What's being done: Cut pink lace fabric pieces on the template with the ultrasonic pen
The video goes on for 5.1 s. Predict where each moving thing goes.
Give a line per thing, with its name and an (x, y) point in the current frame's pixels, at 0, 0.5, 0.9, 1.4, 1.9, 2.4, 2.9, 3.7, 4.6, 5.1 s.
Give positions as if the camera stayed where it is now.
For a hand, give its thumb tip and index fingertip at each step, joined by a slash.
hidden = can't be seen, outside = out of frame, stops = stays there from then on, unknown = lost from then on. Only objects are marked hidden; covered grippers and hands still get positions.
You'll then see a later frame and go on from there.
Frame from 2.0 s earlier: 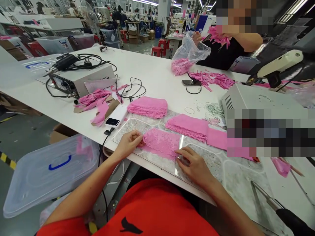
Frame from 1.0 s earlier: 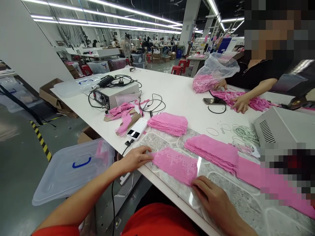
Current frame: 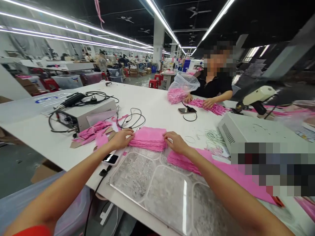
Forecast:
sheer pink lace piece: hidden hidden hidden (193, 154) (167, 186) (171, 185) stops
sheer pink lace piece: hidden hidden hidden hidden hidden (191, 155) (190, 154) (192, 153) (212, 149) (245, 211)
left hand: (135, 136)/(136, 138) (162, 150)/(164, 147) (181, 153)/(181, 149) (180, 148)/(180, 152) (147, 174)/(147, 177) (178, 158)/(178, 152) (178, 159)/(179, 154) (178, 156)/(178, 150) (216, 157)/(206, 156) (212, 210)/(212, 213)
right hand: (167, 139)/(165, 140) (183, 142)/(179, 142) (197, 160)/(192, 157) (207, 163)/(199, 159) (188, 194)/(181, 191) (190, 161)/(186, 158) (190, 161)/(185, 158) (180, 155)/(177, 156) (228, 143)/(228, 144) (288, 232)/outside

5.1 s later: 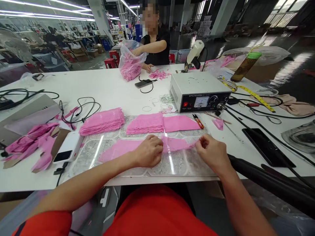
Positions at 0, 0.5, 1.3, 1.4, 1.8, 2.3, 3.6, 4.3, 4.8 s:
sheer pink lace piece: (177, 144) (179, 151) (180, 151) (180, 151) (180, 151) hidden hidden hidden hidden
plain pink mesh piece: (179, 123) (179, 123) (179, 122) (179, 123) (177, 146) (177, 149) (176, 144) (174, 143) (173, 143)
left hand: (159, 154)/(159, 156) (165, 136)/(166, 139) (172, 125)/(169, 127) (171, 127)/(169, 129) (163, 151)/(164, 155) (164, 155)/(163, 158) (198, 155)/(199, 161) (197, 154)/(199, 159) (199, 157)/(201, 160)
right hand: (197, 142)/(199, 146) (197, 144)/(198, 146) (184, 128)/(183, 125) (186, 129)/(184, 128) (191, 156)/(188, 158) (200, 158)/(195, 157) (207, 159)/(205, 159) stops

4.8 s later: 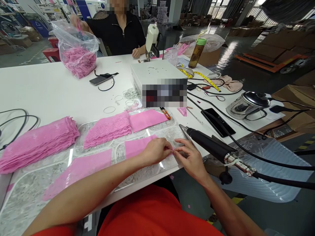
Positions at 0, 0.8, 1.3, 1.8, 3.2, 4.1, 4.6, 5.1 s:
plain pink mesh piece: (143, 147) (153, 151) stops
plain pink mesh piece: (143, 146) (156, 150) (107, 169) (103, 175) (88, 178) (86, 180) (78, 173) (78, 173)
left hand: (169, 151)/(171, 153) (161, 139)/(161, 142) (84, 151)/(83, 157) (84, 157)/(84, 160) (52, 196)/(57, 196) (49, 199)/(53, 199) (63, 192)/(66, 188) (151, 160)/(161, 152)
right hand: (175, 150)/(174, 153) (176, 154)/(177, 153) (146, 164)/(146, 160) (103, 171)/(110, 162) (109, 179)/(110, 181) (112, 180)/(113, 186) (132, 167)/(133, 171) (194, 147)/(211, 135)

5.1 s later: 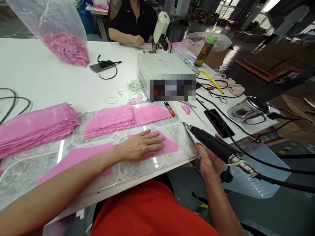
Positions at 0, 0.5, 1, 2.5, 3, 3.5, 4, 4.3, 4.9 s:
black ultrasonic pen: (217, 145) (234, 139) (249, 150) (188, 153) (179, 151) (175, 151) (160, 156) (155, 158) (153, 159)
left hand: (155, 154)/(164, 147) (160, 154)/(168, 146) (161, 154)/(169, 146) (126, 161)/(137, 158) (132, 161)/(135, 161) (135, 158)/(142, 150) stops
right hand: (198, 144)/(215, 134) (230, 135)/(229, 129) (247, 147)/(230, 142) (200, 149)/(186, 143) (189, 148)/(177, 141) (190, 152)/(175, 141) (174, 154)/(161, 145) (169, 154)/(157, 145) (167, 155)/(156, 149)

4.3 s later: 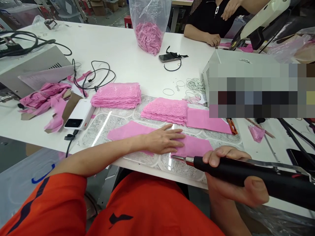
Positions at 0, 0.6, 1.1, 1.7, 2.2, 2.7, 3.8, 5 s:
black ultrasonic pen: (253, 176) (252, 176) (233, 170) (214, 165) (208, 162) (201, 163) (119, 128) (127, 118)
left hand: (177, 152)/(182, 146) (177, 152)/(182, 147) (160, 148)/(166, 146) (143, 159)/(154, 150) (143, 160)/(154, 150) (142, 161)/(153, 148) (100, 136)/(116, 135) (95, 137)/(111, 138)
right hand: (250, 177)/(230, 157) (244, 176)/(226, 160) (248, 183)/(227, 160) (220, 174)/(202, 153) (207, 168)/(192, 150) (198, 167)/(188, 154) (114, 126)/(110, 120) (120, 114)/(118, 111)

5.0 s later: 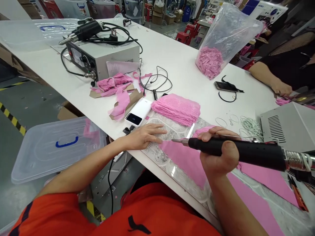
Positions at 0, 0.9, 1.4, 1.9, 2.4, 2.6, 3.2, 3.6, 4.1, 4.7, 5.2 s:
black ultrasonic pen: (241, 152) (254, 148) (254, 146) (232, 145) (223, 143) (236, 141) (237, 145) (242, 143) (249, 143) (247, 143) (307, 162)
right hand: (223, 141)/(218, 136) (238, 137)/(234, 134) (237, 135)/(232, 133) (213, 136)/(209, 132) (203, 134)/(200, 132) (217, 133)/(212, 130) (220, 136)/(216, 133) (225, 133)/(220, 132) (232, 134)/(227, 133) (230, 134)/(225, 133) (278, 148)/(269, 143)

